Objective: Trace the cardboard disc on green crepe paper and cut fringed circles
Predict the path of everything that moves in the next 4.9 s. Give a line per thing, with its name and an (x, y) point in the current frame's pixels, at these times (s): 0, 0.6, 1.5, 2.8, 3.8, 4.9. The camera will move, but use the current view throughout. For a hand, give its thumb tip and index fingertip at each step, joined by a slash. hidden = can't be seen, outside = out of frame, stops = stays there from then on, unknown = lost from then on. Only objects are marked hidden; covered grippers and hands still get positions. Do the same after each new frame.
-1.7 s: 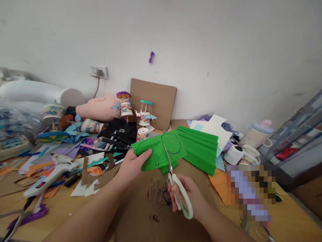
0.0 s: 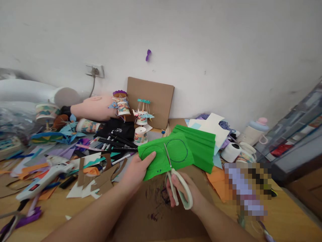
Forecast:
white-handled scissors: (174, 176) (174, 175) (171, 178) (186, 161) (172, 181) (169, 181)
green crepe paper piece with traced circle: (155, 159) (156, 160) (151, 161) (162, 175) (148, 149) (151, 155)
green crepe paper offcut: (179, 151) (179, 151) (170, 163) stops
left hand: (159, 152)/(159, 151) (161, 153)/(161, 151) (153, 149)/(154, 150) (167, 176)/(167, 174) (155, 151)/(152, 146) (160, 155)/(161, 148)
right hand: (171, 175)/(167, 188) (170, 175)/(167, 186) (167, 175)/(166, 188) (174, 167)/(179, 166) (171, 179)/(164, 183) (163, 182)/(164, 190)

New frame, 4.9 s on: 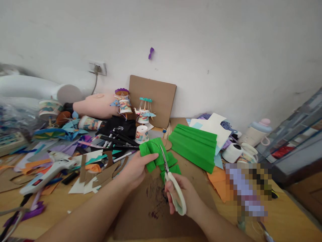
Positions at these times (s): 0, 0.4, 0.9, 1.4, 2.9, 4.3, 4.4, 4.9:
white-handled scissors: (170, 179) (171, 180) (173, 177) (181, 165) (190, 163) (170, 181) stops
green crepe paper piece with traced circle: (152, 153) (153, 155) (158, 163) (163, 175) (166, 165) (154, 153) stops
left hand: (161, 154)/(162, 147) (161, 152)/(162, 147) (168, 162)/(168, 158) (169, 181)/(171, 179) (171, 167)/(174, 160) (164, 156)/(164, 150) (163, 156)/(163, 149) (162, 153)/(162, 149)
right hand: (164, 181)/(165, 189) (167, 181)/(164, 191) (171, 174)/(166, 188) (167, 171)/(175, 169) (177, 164)/(182, 166) (167, 181)/(165, 191) stops

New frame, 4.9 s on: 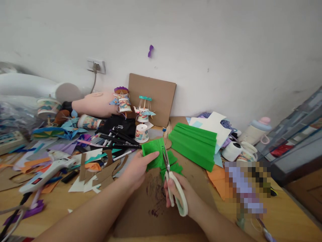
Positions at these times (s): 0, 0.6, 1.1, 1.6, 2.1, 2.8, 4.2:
green crepe paper piece with traced circle: (154, 154) (157, 159) (157, 161) (155, 160) (154, 157) stops
left hand: (162, 151)/(162, 148) (167, 159)/(167, 154) (167, 158)/(166, 156) (164, 157)/(163, 155) (163, 154)/(163, 149) (164, 157)/(167, 149) (165, 157)/(166, 148)

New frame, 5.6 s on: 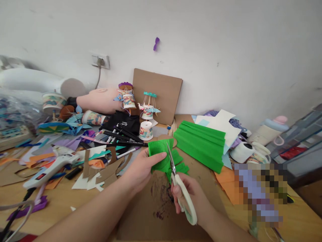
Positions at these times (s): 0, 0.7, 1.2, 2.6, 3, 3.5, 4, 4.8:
green crepe paper piece with traced circle: (160, 155) (159, 156) (159, 155) (162, 163) (162, 162) (162, 162) (162, 164) (160, 161)
left hand: (170, 154)/(171, 147) (170, 154)/(170, 147) (168, 153)/(169, 149) (174, 159)/(172, 158) (173, 157)/(171, 157) (173, 157)/(170, 157) (173, 159)/(171, 157) (170, 155)/(169, 155)

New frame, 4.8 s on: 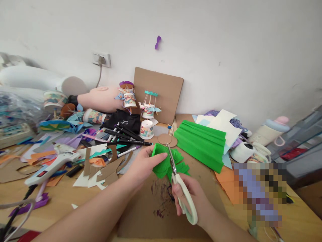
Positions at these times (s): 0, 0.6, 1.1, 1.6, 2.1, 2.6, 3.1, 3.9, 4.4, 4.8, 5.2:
green crepe paper piece with traced circle: (161, 160) (161, 162) (161, 162) (160, 162) (159, 161) (159, 162) (162, 151) (160, 153) stops
left hand: (171, 154)/(170, 154) (171, 156)/(170, 157) (172, 157)/(170, 157) (170, 156)/(169, 157) (170, 155)/(167, 157) (170, 157)/(168, 159) (163, 149)/(163, 145) (168, 151)/(167, 147) (169, 152)/(167, 148) (168, 151)/(167, 148) (167, 148)/(166, 147)
right hand: (172, 183)/(174, 193) (172, 185)/(174, 194) (173, 185)/(174, 194) (172, 183)/(174, 193) (172, 185)/(174, 193) (172, 185)/(175, 194) (174, 177)/(176, 188) (176, 180)/(176, 190) (177, 180)/(177, 189) (176, 179)/(176, 189) (174, 180)/(177, 190)

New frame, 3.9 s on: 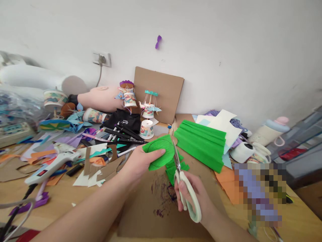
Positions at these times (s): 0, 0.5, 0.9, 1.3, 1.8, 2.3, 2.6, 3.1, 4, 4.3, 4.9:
left hand: (168, 151)/(167, 147) (169, 152)/(168, 147) (169, 151)/(168, 148) (167, 148)/(166, 147) (166, 145)/(165, 145) (165, 145)/(164, 145) (163, 144)/(163, 143) (169, 150)/(167, 150) (169, 150)/(167, 149) (169, 150)/(167, 149) (167, 149)/(166, 147)

